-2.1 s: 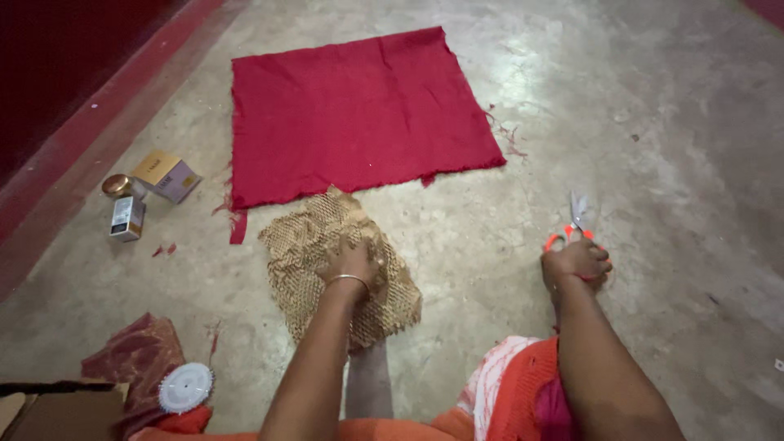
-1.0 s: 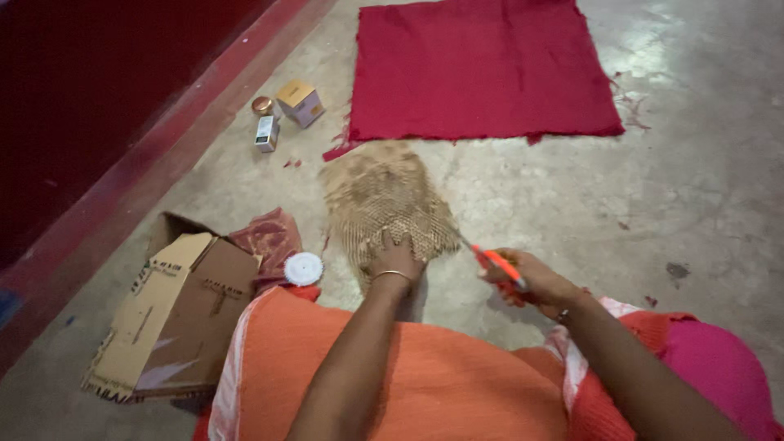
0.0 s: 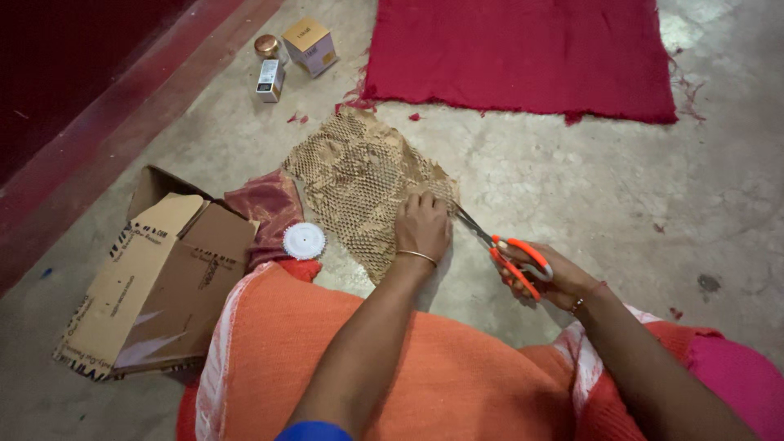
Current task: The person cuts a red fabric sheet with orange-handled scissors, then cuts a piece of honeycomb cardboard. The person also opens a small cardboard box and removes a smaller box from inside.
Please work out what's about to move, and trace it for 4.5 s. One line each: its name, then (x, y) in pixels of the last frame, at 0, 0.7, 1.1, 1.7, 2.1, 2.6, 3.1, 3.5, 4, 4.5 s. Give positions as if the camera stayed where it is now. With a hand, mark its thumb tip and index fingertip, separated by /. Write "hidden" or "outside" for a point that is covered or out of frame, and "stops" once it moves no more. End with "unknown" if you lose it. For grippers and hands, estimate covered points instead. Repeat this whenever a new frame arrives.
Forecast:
orange-handled scissors: (502, 247) (490, 239) (494, 240) (493, 239) (494, 240) (476, 233) (476, 236) (470, 234) (464, 227) (464, 223)
brown honeycomb cardboard sheet: (368, 187) (364, 190) (366, 189) (372, 193) (373, 192) (372, 198) (372, 202) (376, 207) (375, 215) (377, 215)
left hand: (449, 221)/(440, 211) (446, 219)/(443, 216) (445, 220)/(440, 218) (457, 231)/(450, 226) (421, 205)/(389, 178) (420, 219)/(386, 187) (422, 226)/(389, 191) (429, 232)/(393, 196) (418, 230)/(380, 191) (422, 232)/(382, 189)
right hand: (505, 244)/(500, 262) (489, 237)/(487, 248) (491, 242)/(490, 249) (494, 237)/(495, 253) (491, 242)/(493, 254) (475, 231)/(484, 251) (473, 236)/(477, 249) (463, 235)/(475, 247) (456, 229)/(471, 249) (459, 224)/(471, 243)

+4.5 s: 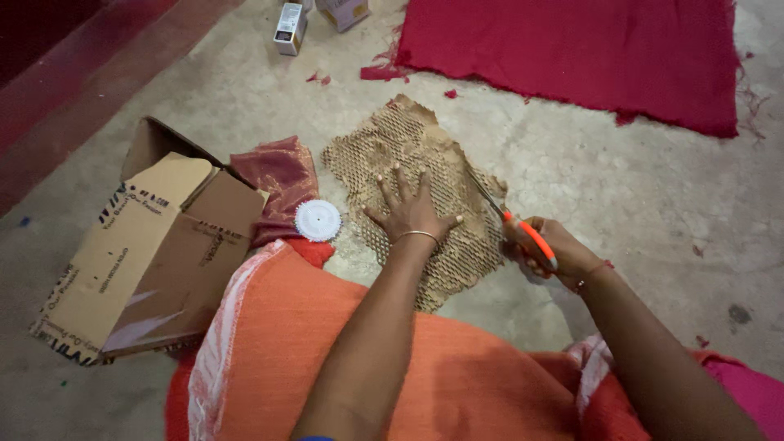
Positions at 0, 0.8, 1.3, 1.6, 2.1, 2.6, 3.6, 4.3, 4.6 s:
orange-handled scissors: (512, 220) (508, 202) (506, 205) (516, 214) (491, 192) (487, 184) (477, 166) (468, 152) (471, 152)
brown honeycomb cardboard sheet: (414, 196) (424, 200) (423, 206) (421, 202) (426, 207) (424, 206) (427, 207) stops
left hand: (462, 222)/(423, 169) (459, 206)/(415, 153) (459, 205)/(421, 155) (463, 208)/(437, 159) (468, 217)/(439, 163) (470, 217)/(441, 161) (466, 220)/(442, 162) (472, 226)/(447, 169) (472, 229)/(450, 172)
right hand: (508, 221)/(515, 242) (504, 200)/(515, 226) (497, 210)/(514, 226) (511, 219)/(522, 234) (486, 194)/(501, 214) (480, 187)/(485, 211) (471, 166)/(488, 191) (462, 155)/(484, 175) (462, 158)/(485, 171)

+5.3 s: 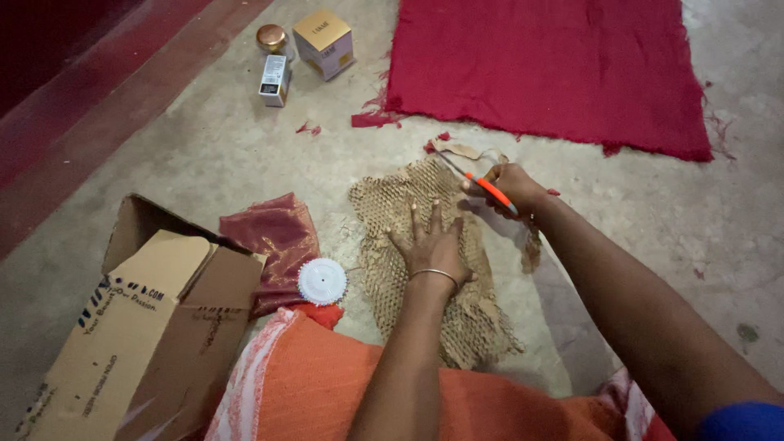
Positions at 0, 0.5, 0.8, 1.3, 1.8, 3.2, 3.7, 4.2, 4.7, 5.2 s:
orange-handled scissors: (475, 180) (548, 264) (583, 299) (568, 286) (561, 278) (552, 269) (531, 252) (527, 251) (522, 243) (507, 234)
brown honeycomb cardboard sheet: (428, 255) (411, 237) (402, 223) (411, 224) (409, 226) (414, 228) (409, 226) (410, 224) (406, 223) (400, 218)
left hand: (471, 279)/(457, 214) (443, 228)/(424, 182) (464, 262)/(430, 200) (476, 259)/(433, 198) (474, 258)/(431, 197) (477, 267)/(437, 202) (479, 267)/(437, 202) (459, 244)/(415, 185) (461, 249)/(416, 188) (460, 252)/(417, 185)
right hand: (467, 185)/(487, 196) (548, 280)/(543, 273) (584, 320)/(569, 304) (563, 297)/(562, 300) (557, 291)/(558, 290) (544, 279)/(548, 284) (522, 260)/(538, 276) (516, 257)/(538, 277) (511, 253)/(526, 256) (497, 243)/(512, 263)

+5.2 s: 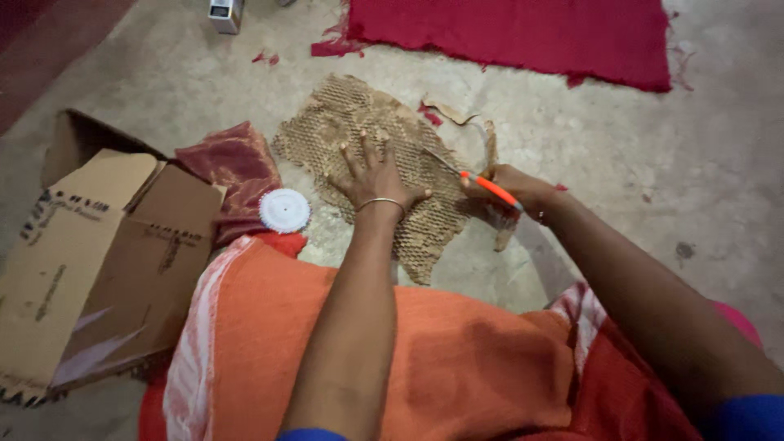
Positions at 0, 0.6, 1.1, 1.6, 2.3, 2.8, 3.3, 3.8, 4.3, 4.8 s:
orange-handled scissors: (472, 178) (473, 191) (486, 186) (485, 183) (476, 168) (472, 169) (463, 168) (470, 167) (498, 188) (481, 167)
brown honeycomb cardboard sheet: (371, 168) (378, 178) (388, 181) (393, 186) (385, 187) (382, 181) (384, 180) (397, 182) stops
left hand: (429, 198)/(386, 136) (428, 194)/(393, 158) (403, 158)/(387, 144) (397, 163)/(390, 145) (407, 174)/(379, 138) (414, 191)/(388, 137) (416, 195)/(393, 134) (421, 194)/(399, 131) (415, 187)/(403, 132) (422, 192)/(407, 127)
right hand: (463, 185)/(478, 205) (461, 199)/(484, 212) (474, 195)/(498, 202) (475, 191)/(500, 202) (464, 178)/(496, 187) (464, 180)/(488, 180) (447, 176)/(486, 189) (461, 179)/(483, 182) (490, 195)/(505, 210) (473, 166)/(489, 191)

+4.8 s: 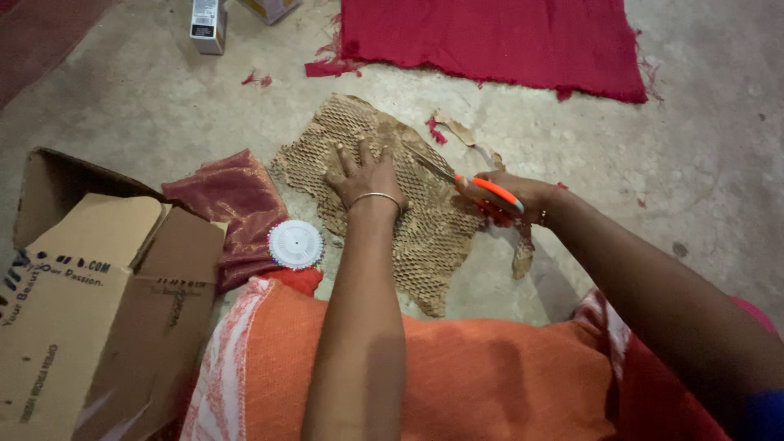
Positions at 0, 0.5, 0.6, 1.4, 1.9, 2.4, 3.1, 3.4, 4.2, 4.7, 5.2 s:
orange-handled scissors: (467, 183) (468, 186) (468, 185) (487, 212) (487, 208) (485, 200) (485, 203) (503, 227) (529, 208) (488, 215) (556, 204)
brown honeycomb cardboard sheet: (379, 194) (385, 198) (386, 201) (421, 211) (428, 209) (427, 207) (424, 209) (421, 211) (410, 220) (398, 229) (398, 222)
long brown honeycomb cardboard strip: (502, 169) (502, 169) (502, 169) (502, 169) (502, 169) (502, 169) (502, 169) (502, 169) (549, 238) (661, 192) (661, 192)
left hand: (408, 208)/(389, 139) (401, 202)/(390, 148) (403, 210)/(392, 151) (448, 228)/(436, 163) (450, 232)/(438, 162) (451, 239)/(445, 169) (444, 201)/(430, 143) (442, 204)/(421, 145) (403, 175)/(397, 153) (378, 189)/(382, 162) (407, 206)/(398, 169)
right hand: (461, 181)/(474, 205) (456, 190)/(471, 206) (460, 188)/(475, 206) (481, 209)/(485, 233) (481, 205)/(485, 233) (472, 197)/(481, 228) (471, 202)/(481, 229) (503, 238)/(502, 258) (541, 212)/(527, 221) (497, 222)/(483, 224) (564, 199)/(550, 204)

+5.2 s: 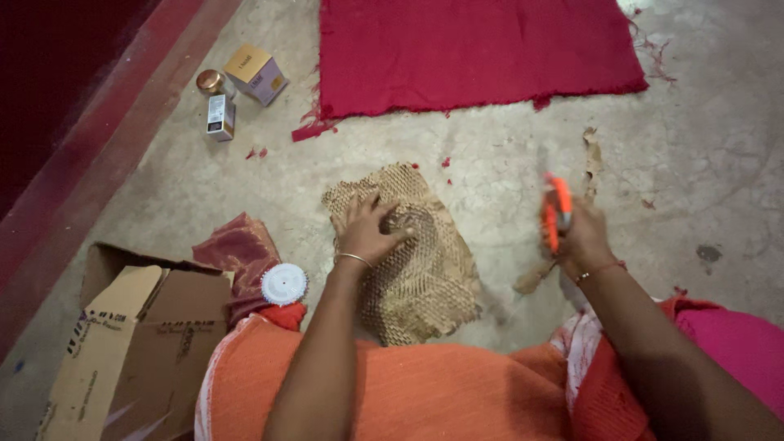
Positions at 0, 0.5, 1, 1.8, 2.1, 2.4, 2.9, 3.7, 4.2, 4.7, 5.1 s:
orange-handled scissors: (555, 198) (501, 186) (494, 179) (482, 219) (465, 224) (451, 217) (455, 220) (449, 209) (443, 200) (449, 198) (470, 219)
brown honeycomb cardboard sheet: (405, 254) (409, 255) (406, 253) (409, 238) (397, 244) (402, 246) (402, 248) (404, 247) (404, 248) (404, 250) (426, 258)
left hand: (408, 238)/(395, 206) (415, 232)/(400, 210) (410, 232)/(398, 207) (464, 243)/(453, 203) (459, 255)/(458, 226) (461, 263)/(457, 236) (460, 263)/(457, 238) (461, 266)/(458, 240) (463, 264)/(460, 235) (463, 267)/(460, 242) (437, 218)/(433, 200)
right hand: (561, 192)/(550, 200) (502, 188)/(498, 194) (493, 177)/(488, 187) (497, 220)/(478, 213) (475, 221)/(464, 235) (462, 219)/(454, 229) (462, 220)/(454, 229) (449, 214)/(453, 220) (439, 198)/(451, 216) (448, 191)/(446, 206) (475, 215)/(471, 234)

